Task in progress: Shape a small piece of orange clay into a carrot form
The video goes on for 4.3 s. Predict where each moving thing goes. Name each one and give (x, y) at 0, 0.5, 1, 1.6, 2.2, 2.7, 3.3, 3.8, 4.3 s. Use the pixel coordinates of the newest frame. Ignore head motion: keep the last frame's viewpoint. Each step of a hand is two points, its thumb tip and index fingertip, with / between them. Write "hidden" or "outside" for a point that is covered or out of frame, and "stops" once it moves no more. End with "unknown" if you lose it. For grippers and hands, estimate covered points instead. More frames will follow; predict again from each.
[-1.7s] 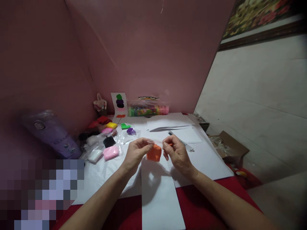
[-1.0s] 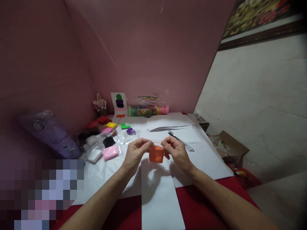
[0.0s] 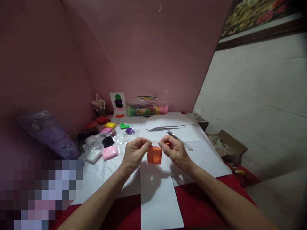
orange clay packet: (154, 155) (155, 156) (155, 159) (156, 157) (155, 155) (155, 156) (148, 150) (120, 141) (116, 140)
left hand: (152, 143)/(151, 145) (155, 145)/(153, 147) (156, 148)/(156, 150) (155, 146)/(153, 147) (153, 143)/(151, 145) (155, 145)/(154, 148) (144, 136)/(146, 140) (117, 128)/(117, 124) (152, 141)/(152, 142)
right hand: (159, 143)/(161, 147) (159, 145)/(159, 147) (157, 146)/(159, 150) (159, 145)/(162, 148) (160, 143)/(164, 147) (160, 143)/(163, 146) (164, 136)/(163, 136) (164, 136)/(162, 134) (170, 133)/(168, 134)

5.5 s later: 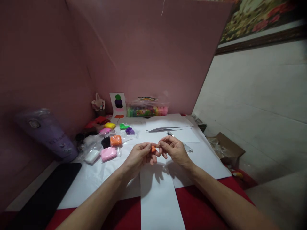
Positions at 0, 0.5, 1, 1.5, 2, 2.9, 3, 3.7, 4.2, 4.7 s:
black pen with pale barrel: (186, 147) (186, 147) (186, 147) (186, 147) (186, 147) (164, 138) (156, 144) (129, 134) (141, 141) (164, 130)
left hand: (155, 144)/(159, 147) (154, 143)/(155, 144) (141, 137)/(142, 138) (139, 139)/(140, 138) (138, 139)/(140, 140) (142, 137)/(141, 135) (146, 139)/(146, 138) (126, 126)/(127, 132) (144, 135)/(144, 139) (143, 142)/(145, 137)
right hand: (160, 141)/(161, 143) (166, 135)/(167, 138) (161, 134)/(160, 136) (167, 143)/(163, 143) (164, 152)/(158, 150) (169, 142)/(167, 142) (160, 145)/(158, 147) (171, 152)/(172, 157) (166, 144)/(166, 146) (158, 134)/(157, 134)

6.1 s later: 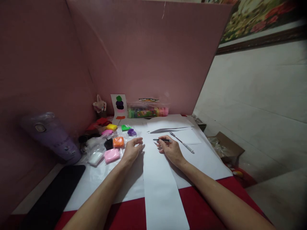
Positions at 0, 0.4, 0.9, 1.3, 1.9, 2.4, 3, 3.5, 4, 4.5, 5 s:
black pen with pale barrel: (164, 141) (165, 141) (165, 141) (164, 141) (163, 143) (166, 150) (172, 167) (177, 182) (183, 200) (192, 203) (182, 150)
left hand: (144, 145)/(143, 139) (141, 144)/(140, 136) (140, 144)/(142, 137) (145, 150)/(152, 150) (144, 151)/(151, 151) (144, 151)/(151, 151) (145, 151)/(151, 152) (146, 151)/(151, 152) (145, 151)/(151, 152) (145, 151)/(151, 152) (145, 147)/(149, 144)
right hand: (159, 140)/(159, 139) (160, 140)/(159, 140) (160, 139)/(159, 140) (159, 140)/(158, 140) (159, 143)/(159, 145) (163, 150)/(163, 155) (167, 166)/(169, 172) (172, 181)/(174, 188) (176, 199)/(179, 206) (183, 198)/(187, 207) (178, 148)/(173, 145)

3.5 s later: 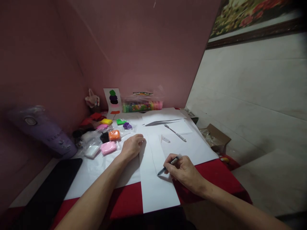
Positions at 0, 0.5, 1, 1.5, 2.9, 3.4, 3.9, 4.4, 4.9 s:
black pen with pale barrel: (169, 165) (174, 179) (181, 180) (174, 138) (169, 137) (165, 137) (163, 138) (164, 137) (132, 123)
clear pen cap: (166, 139) (166, 139) (166, 139) (166, 139) (145, 137) (150, 138) (150, 139) (154, 141) hidden
left hand: (141, 142)/(146, 142) (140, 142)/(146, 142) (140, 142)/(146, 143) (140, 138)/(144, 136) (147, 136)/(149, 135) (149, 138)/(154, 135) (151, 141)/(155, 137) (152, 142)/(158, 141) (130, 131)/(129, 134)
right hand: (166, 164)/(167, 170) (169, 178)/(172, 184) (175, 176)/(178, 183) (171, 137)/(166, 135) (168, 141)/(160, 135) (166, 140)/(160, 136) (164, 140)/(157, 137) (164, 136)/(158, 138) (160, 136)/(156, 134)

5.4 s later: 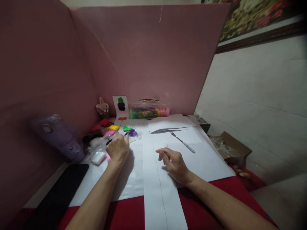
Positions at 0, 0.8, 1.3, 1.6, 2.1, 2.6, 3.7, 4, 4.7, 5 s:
small orange clay piece: hidden hidden hidden hidden hidden hidden (137, 140) (152, 145) (159, 151) (158, 148)
black pen with pale barrel: (120, 137) (127, 136) stops
left hand: (124, 138)/(122, 140) (134, 140)/(131, 139) (143, 150)/(142, 154) (144, 151)/(144, 154) (143, 150)/(144, 154) (142, 147)/(143, 148) (146, 141)/(144, 139) (153, 142)/(155, 143) (160, 150)/(159, 151) (158, 147)/(156, 147)
right hand: (161, 153)/(156, 154) (167, 145)/(164, 150) (165, 147)/(162, 150) (166, 144)/(164, 146) (166, 142)/(163, 144) (170, 142)/(167, 143) (165, 144)/(162, 145) (162, 152)/(157, 150) (161, 153)/(160, 154) (162, 149)/(163, 151)

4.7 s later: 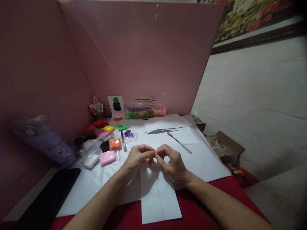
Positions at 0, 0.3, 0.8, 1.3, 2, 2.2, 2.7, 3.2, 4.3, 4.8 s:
orange clay packet: (115, 144) (115, 144) (115, 144) (115, 144) (111, 130) (135, 141) (147, 151) (147, 151) (153, 144) (151, 145)
left hand: (156, 152)/(155, 153) (154, 149)/(153, 149) (159, 152)/(157, 155) (116, 136)/(116, 135) (111, 134)/(111, 134) (129, 139)/(129, 141) (140, 149)/(141, 151) (141, 148)/(142, 151) (155, 154)/(152, 161) (154, 157)/(155, 162)
right hand: (157, 155)/(157, 156) (158, 151)/(159, 153) (157, 154)/(156, 155) (159, 154)/(154, 152) (158, 156)/(154, 158) (161, 150)/(155, 149) (160, 149)/(156, 155) (159, 151)/(157, 156) (160, 155)/(157, 159) (160, 155)/(157, 159)

